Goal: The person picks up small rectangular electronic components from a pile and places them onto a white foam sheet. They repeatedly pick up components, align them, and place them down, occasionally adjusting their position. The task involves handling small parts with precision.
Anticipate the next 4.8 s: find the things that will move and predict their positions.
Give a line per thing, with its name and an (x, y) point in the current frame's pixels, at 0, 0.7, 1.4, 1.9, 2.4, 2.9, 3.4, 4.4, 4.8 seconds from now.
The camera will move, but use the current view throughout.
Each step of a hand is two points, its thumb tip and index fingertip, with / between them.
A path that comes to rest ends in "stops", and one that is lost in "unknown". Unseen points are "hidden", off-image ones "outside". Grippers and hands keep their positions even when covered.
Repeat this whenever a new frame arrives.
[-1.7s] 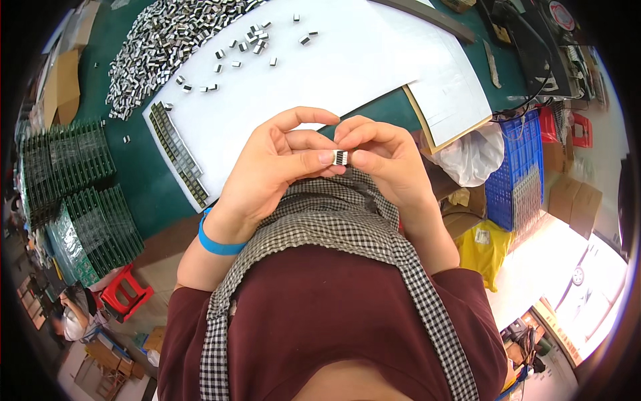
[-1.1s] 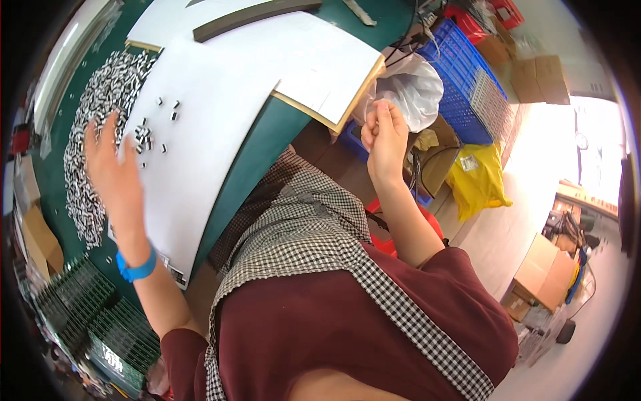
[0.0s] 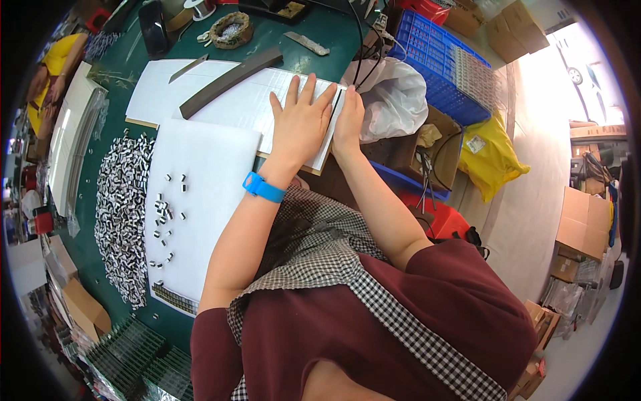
black foam strip with white backing: (337, 103) (337, 101) (341, 108) (362, 114) (207, 244) (194, 273) (199, 288) (201, 289) (205, 271)
small striped rectangular component: hidden hidden hidden hidden hidden (200, 302) (209, 285) (214, 284) (175, 280)
right hand: (352, 89)/(335, 92) (360, 91)/(358, 95) (348, 86)/(332, 89) (375, 82)/(374, 89) (200, 210)/(199, 229) (189, 253)/(195, 254) (219, 285)/(206, 278) (221, 286)/(207, 278) (201, 248)/(208, 261)

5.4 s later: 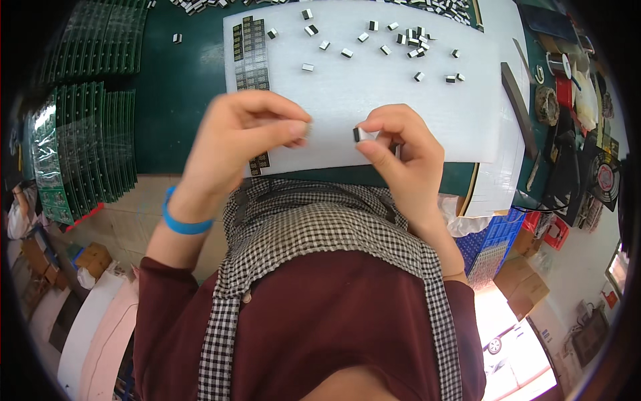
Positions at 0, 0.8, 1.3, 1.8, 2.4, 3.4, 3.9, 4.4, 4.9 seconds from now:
black foam strip with white backing: (371, 136) (364, 135) (360, 134) (362, 140) (353, 150) (362, 142) (358, 142) (350, 152) (356, 165)
small striped rectangular component: (306, 130) (335, 142) (353, 48) stops
small striped rectangular component: hidden hidden hidden (326, 143) (337, 147) (318, 42) stops
left hand: (297, 127)/(303, 117) (332, 147)/(340, 138) (269, 143)/(277, 120) (315, 142)/(318, 134) (330, 144)/(335, 138) (262, 124)/(271, 107) (261, 126)/(274, 107) (325, 143)/(331, 127) (315, 159)/(335, 126)
right hand: (356, 143)/(364, 125) (345, 155)/(346, 145) (358, 140)/(353, 130) (360, 150)/(360, 129) (354, 157)/(354, 142) (353, 152)/(361, 137) (350, 153)/(359, 137) (343, 159)/(350, 143) (346, 173)/(347, 154)

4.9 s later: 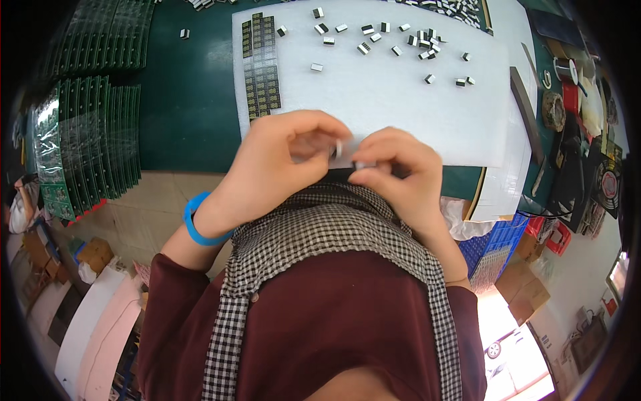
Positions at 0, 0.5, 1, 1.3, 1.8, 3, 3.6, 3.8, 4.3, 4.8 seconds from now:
black foam strip with white backing: (366, 165) (361, 140) (365, 149) (366, 150) (353, 162) (369, 151) (372, 154) (399, 165) (382, 142) (390, 138)
small striped rectangular component: (337, 149) (259, 35) stops
small striped rectangular component: hidden hidden hidden hidden hidden (350, 144) (358, 151) (349, 121) (325, 50) (325, 50)
left hand: (324, 158)/(345, 125) (275, 123)/(284, 108) (340, 141)/(345, 136) (344, 141)/(349, 136) (342, 161)/(349, 150) (344, 136)/(352, 118) (352, 144)/(360, 122) (322, 91)/(332, 65) (276, 104)/(286, 91) (304, 113)/(313, 101)
right hand: (355, 174)/(356, 154) (358, 150)/(359, 132) (360, 156)/(368, 138) (360, 159)/(368, 141) (352, 168)/(352, 150) (360, 157)/(369, 141) (356, 156)/(366, 131) (398, 127)/(369, 123) (387, 147)/(375, 107) (385, 145)/(380, 117)

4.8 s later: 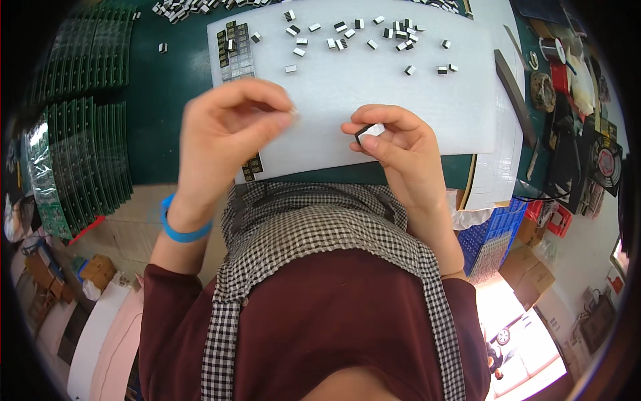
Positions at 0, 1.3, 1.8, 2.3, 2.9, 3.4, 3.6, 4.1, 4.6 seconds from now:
black foam strip with white backing: (370, 133) (366, 145) (372, 154) hidden hidden (379, 148) (379, 136) (358, 145) hidden
small striped rectangular component: (294, 114) (352, 143) (355, 152) hidden hidden hidden hidden hidden hidden
left hand: (279, 117)/(287, 104) (339, 138)/(349, 111) (343, 148)/(348, 117) (303, 132)/(307, 86) (257, 80)/(259, 52) (248, 113)/(254, 104) (243, 95)/(246, 89) (331, 139)/(342, 129) (339, 149)/(347, 133)
right hand: (365, 141)/(358, 113) (359, 155)/(366, 128) (363, 162)/(364, 141) (328, 148)/(327, 137) (384, 168)/(381, 156) (382, 155)/(377, 143) (382, 146)/(379, 133) (359, 153)/(365, 138) (353, 159)/(356, 148)

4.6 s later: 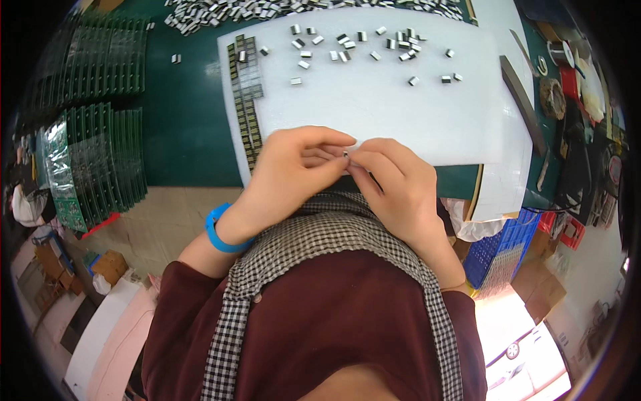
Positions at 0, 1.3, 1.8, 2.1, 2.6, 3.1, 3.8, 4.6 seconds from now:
black foam strip with white backing: hidden (353, 149) (353, 150) (358, 143) (366, 134) (364, 131) (348, 150) (367, 134)
small striped rectangular component: (346, 154) (322, 45) (322, 45) (322, 45) (322, 45) (322, 45) (322, 45) hidden
small striped rectangular component: hidden (341, 146) (344, 149) (345, 146) (325, 55) (325, 55) (325, 55) hidden
left hand: (343, 158)/(352, 143) (333, 143)/(340, 117) (338, 147)/(345, 119) (341, 153)/(349, 122) (254, 108)/(261, 87) (260, 104)/(261, 102) (333, 143)/(340, 117) (276, 99)/(282, 75)
right hand: (357, 169)/(359, 158) (354, 155)/(358, 140) (355, 156)/(360, 142) (356, 159)/(356, 149) (369, 142)/(368, 125) (368, 140)/(365, 124) (352, 156)/(358, 122) (369, 142)/(374, 112)

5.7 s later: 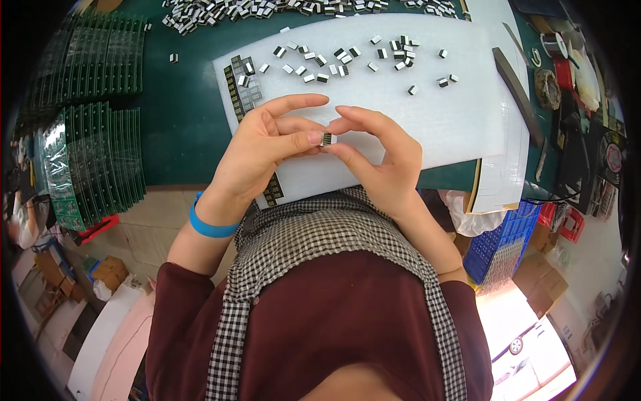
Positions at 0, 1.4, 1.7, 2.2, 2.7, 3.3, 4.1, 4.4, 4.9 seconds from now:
white foam sheet: (358, 100) (352, 77) (357, 75) (363, 61) stops
sheet of black and gold labels: (245, 103) (250, 127) (257, 116) (257, 106) stops
left hand: (320, 134)/(324, 104) (257, 67)/(261, 40) (244, 38)/(243, 32) (496, 195)/(513, 193) (494, 193)/(507, 192) (494, 195)/(507, 193) (494, 196)/(507, 193) (489, 194)/(504, 190) (497, 196)/(508, 196)
right hand: (336, 146)/(340, 107) (422, 131)/(409, 116) (505, 219)/(495, 215) (492, 205)/(483, 191) (497, 204)/(497, 183) (489, 196)/(480, 184) (490, 202)/(491, 181) (494, 194)/(491, 170) (495, 204)/(492, 185)

